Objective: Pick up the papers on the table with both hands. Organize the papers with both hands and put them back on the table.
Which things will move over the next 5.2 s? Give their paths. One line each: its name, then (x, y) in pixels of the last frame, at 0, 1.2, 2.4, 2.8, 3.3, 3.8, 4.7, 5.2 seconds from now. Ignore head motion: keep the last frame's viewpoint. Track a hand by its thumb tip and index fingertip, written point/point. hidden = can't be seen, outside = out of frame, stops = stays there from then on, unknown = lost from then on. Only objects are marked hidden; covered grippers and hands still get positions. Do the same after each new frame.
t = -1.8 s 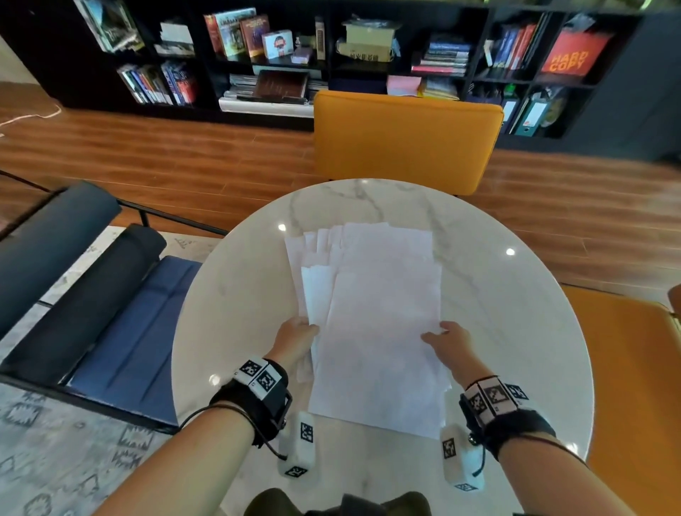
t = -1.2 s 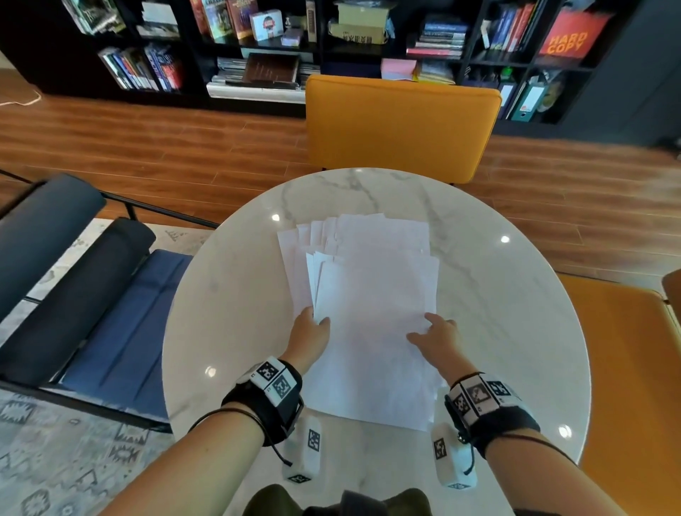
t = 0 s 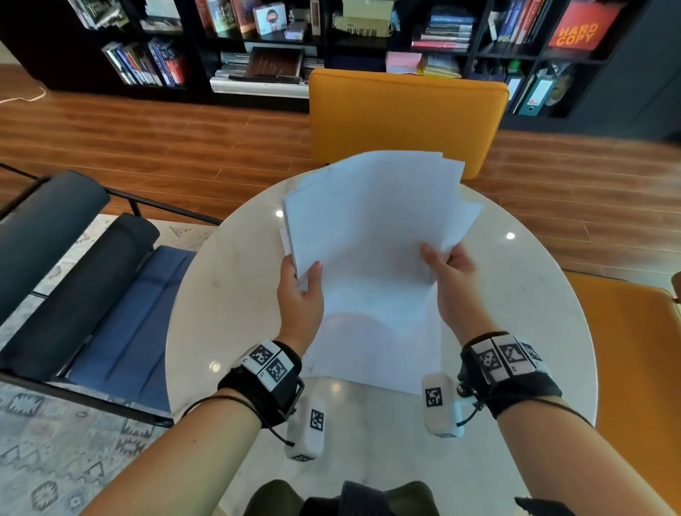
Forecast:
stack of white paper sheets: (375, 243) (387, 298) (371, 304) (372, 304) (373, 265) (367, 241) (394, 257) (384, 279)
left hand: (317, 264)/(308, 248) (320, 281)/(322, 280) (317, 289)/(318, 289) (342, 296)/(332, 283) (333, 264)/(327, 246) (323, 241)/(303, 223) (293, 241)/(299, 241) (293, 264)/(297, 264)
right hand: (421, 250)/(424, 237) (431, 289)/(435, 284) (420, 315)/(431, 299) (405, 314)/(430, 291) (417, 269)/(417, 259) (403, 246)/(411, 229) (444, 247)/(449, 241) (444, 273)/(450, 277)

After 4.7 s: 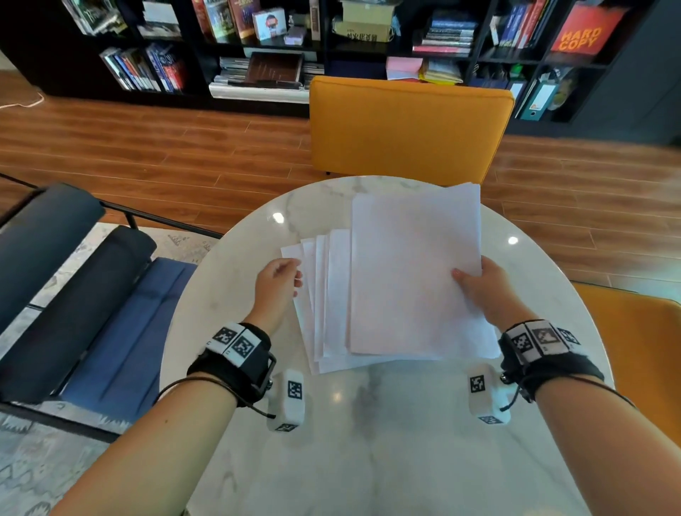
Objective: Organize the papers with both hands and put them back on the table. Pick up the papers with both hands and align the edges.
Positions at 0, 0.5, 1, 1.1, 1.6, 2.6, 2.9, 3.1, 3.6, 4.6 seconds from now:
stack of white paper sheets: (400, 279) (389, 302) (371, 297) (368, 297) (365, 297) (379, 271) (378, 283) stops
left hand: (294, 265)/(300, 264) (294, 286)/(299, 286) (318, 273)/(323, 271) (322, 273)/(323, 268) (324, 286)/(320, 263) (324, 259)/(306, 237) (310, 239)/(292, 220) (310, 238)/(285, 198) (311, 246)/(303, 207) (314, 280)/(312, 271)
right hand: (454, 270)/(458, 263) (452, 294)/(459, 297) (414, 281)/(427, 289) (407, 280)/(416, 289) (401, 281)/(418, 280) (420, 261)/(430, 242) (420, 248)/(450, 216) (412, 247)/(446, 216) (429, 236)/(440, 200) (403, 298)/(413, 290)

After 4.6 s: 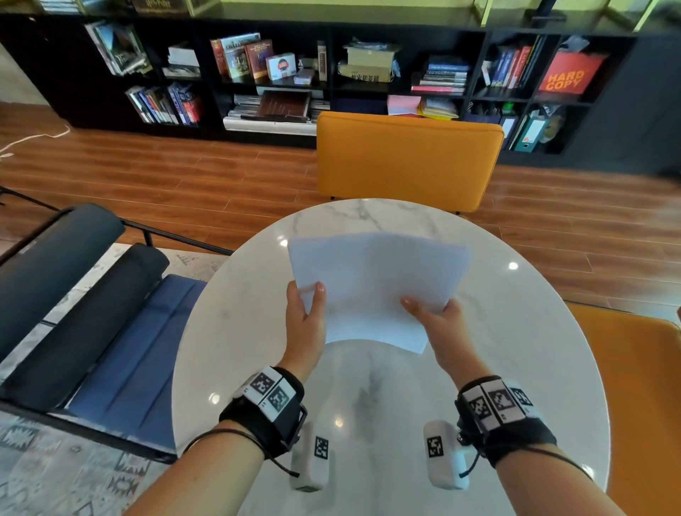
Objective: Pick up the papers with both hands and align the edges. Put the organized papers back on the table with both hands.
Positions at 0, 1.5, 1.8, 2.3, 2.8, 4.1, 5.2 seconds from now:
stack of white paper sheets: (376, 289) (382, 292) (376, 294) (372, 286) (370, 320) (372, 304) (371, 281)
left hand: (321, 283)/(319, 274) (321, 306)/(324, 307) (330, 320)/(318, 304) (321, 308)/(322, 295) (320, 290)/(324, 277) (299, 300)/(286, 288) (318, 249)/(297, 233)
right hand: (401, 302)/(409, 295) (403, 326)/(408, 322) (399, 332)/(407, 325) (401, 319)/(409, 306) (418, 270)/(466, 220) (416, 312)/(425, 303) (428, 268)/(420, 265)

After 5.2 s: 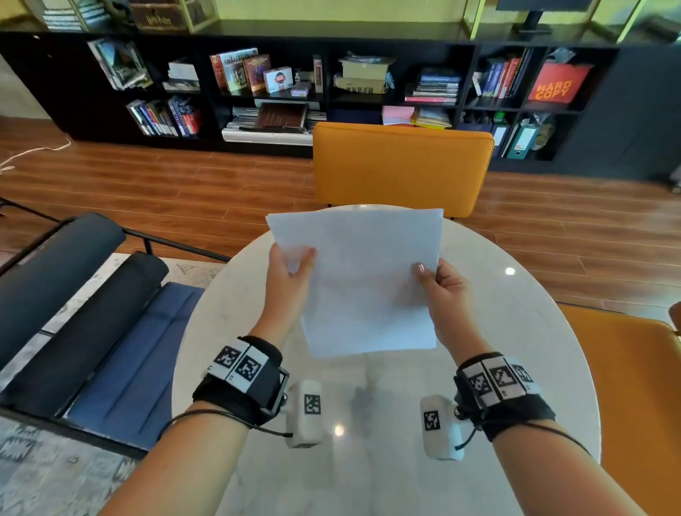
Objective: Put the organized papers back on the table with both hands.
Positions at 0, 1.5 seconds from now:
left hand: (314, 250)/(293, 235) (324, 288)/(318, 278)
right hand: (419, 267)/(411, 264) (418, 314)/(418, 308)

